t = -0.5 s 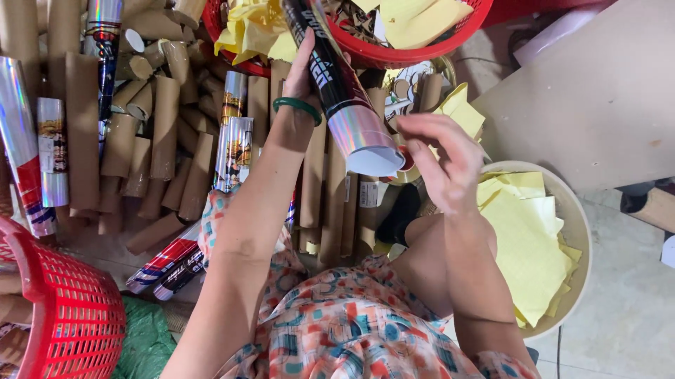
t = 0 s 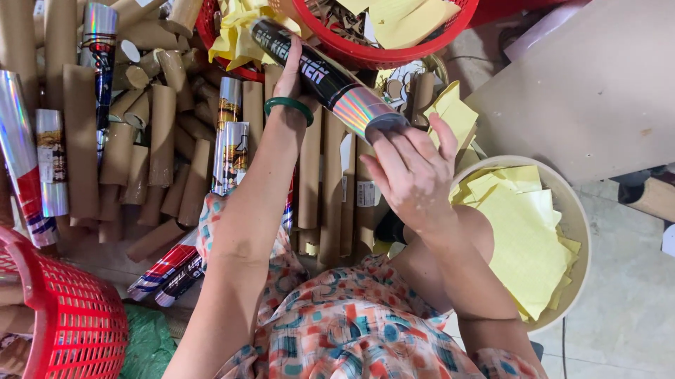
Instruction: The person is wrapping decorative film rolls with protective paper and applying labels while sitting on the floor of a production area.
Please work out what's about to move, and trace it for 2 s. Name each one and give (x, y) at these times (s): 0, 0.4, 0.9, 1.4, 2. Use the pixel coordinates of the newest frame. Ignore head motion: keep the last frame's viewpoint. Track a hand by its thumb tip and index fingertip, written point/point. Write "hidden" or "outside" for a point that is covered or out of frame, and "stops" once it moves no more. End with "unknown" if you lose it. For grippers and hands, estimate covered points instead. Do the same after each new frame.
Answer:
left hand: (293, 37)/(309, 46) (292, 38)/(311, 50) (296, 33)/(303, 28) (291, 20)/(314, 14) (280, 16)/(310, 11)
right hand: (364, 157)/(371, 133) (378, 150)/(384, 147) (396, 147)/(393, 154) (343, 197)/(373, 146) (374, 171)/(375, 157)

